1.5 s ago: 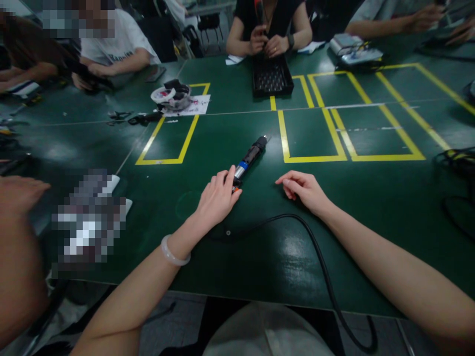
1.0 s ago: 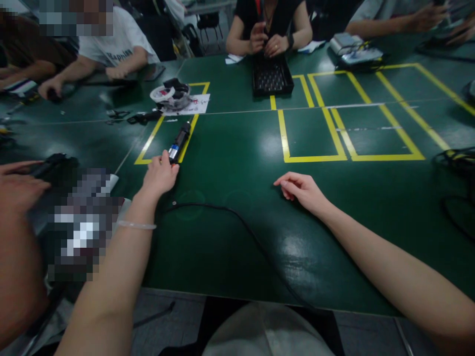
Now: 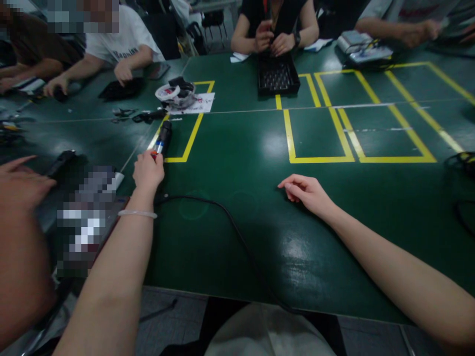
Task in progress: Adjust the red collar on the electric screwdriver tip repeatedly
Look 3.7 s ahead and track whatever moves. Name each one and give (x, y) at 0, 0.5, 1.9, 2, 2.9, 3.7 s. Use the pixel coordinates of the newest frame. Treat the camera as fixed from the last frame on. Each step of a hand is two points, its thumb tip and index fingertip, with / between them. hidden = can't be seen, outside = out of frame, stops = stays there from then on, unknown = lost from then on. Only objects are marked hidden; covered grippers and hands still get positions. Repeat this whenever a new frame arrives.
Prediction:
black and blue corded electric screwdriver: (163, 139) (194, 152) (275, 175) stops
left hand: (161, 156)/(153, 152) (193, 173)/(186, 162) (268, 212)/(268, 184) (269, 213)/(267, 184) (269, 216)/(265, 184) (269, 211)/(264, 183)
right hand: (283, 185)/(279, 189) (282, 183)/(279, 189) (268, 201)/(271, 201) (267, 207)/(268, 204) (272, 215)/(270, 215) (271, 217)/(268, 215)

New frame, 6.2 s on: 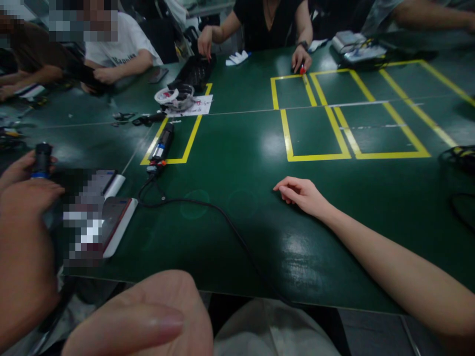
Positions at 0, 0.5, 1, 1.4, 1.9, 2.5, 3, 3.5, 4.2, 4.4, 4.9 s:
black and blue corded electric screwdriver: (163, 145) (163, 145) (164, 143) (164, 142) (203, 154) (277, 168) stops
right hand: (279, 189)/(275, 192) (279, 189)/(275, 192) (280, 189)/(276, 193) (279, 190)/(275, 193) (278, 190)/(274, 192) (272, 204)/(271, 202) (271, 194)/(278, 199) (271, 205)/(271, 202) (273, 207)/(269, 209) (273, 208)/(271, 209) (278, 195)/(274, 198)

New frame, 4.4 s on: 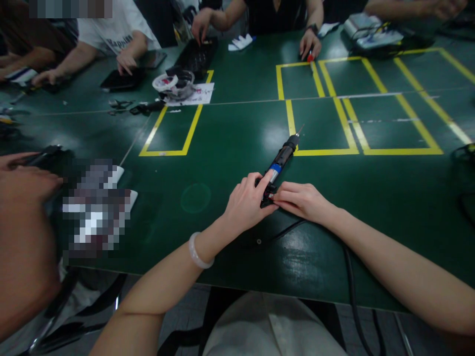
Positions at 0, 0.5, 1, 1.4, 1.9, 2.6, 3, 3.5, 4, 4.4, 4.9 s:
black and blue corded electric screwdriver: (279, 162) (279, 163) (247, 150) (181, 133) (156, 129) (171, 135) (234, 154) (277, 162) stops
left hand: (274, 205)/(273, 172) (273, 197)/(274, 171) (241, 180)/(237, 157) (188, 154)/(175, 139) (168, 145)/(153, 137) (177, 154)/(166, 146) (234, 182)/(226, 163) (271, 195)/(267, 171) (271, 201)/(264, 172) (271, 202)/(265, 172) (275, 204)/(265, 173)
right hand: (276, 204)/(273, 205) (282, 191)/(277, 194) (285, 184)/(280, 189) (284, 185)/(280, 190) (283, 186)/(280, 191) (282, 187)/(279, 191) (279, 189)/(279, 195) (274, 197)/(267, 193) (272, 190)/(278, 193) (272, 200)/(272, 197) (276, 202)/(269, 200)

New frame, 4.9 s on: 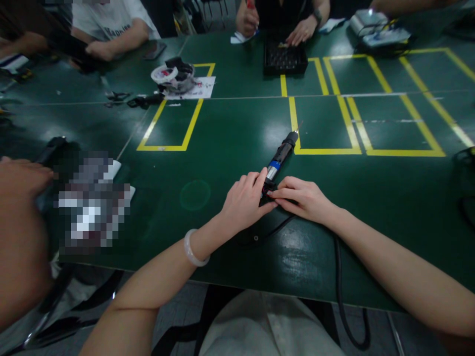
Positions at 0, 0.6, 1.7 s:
black and blue corded electric screwdriver: (278, 160) (277, 160) (160, 125)
left hand: (277, 202)/(267, 171) (268, 196)/(267, 168) (169, 143)/(153, 132)
right hand: (278, 201)/(270, 198) (289, 179)/(285, 185) (290, 177)/(285, 183)

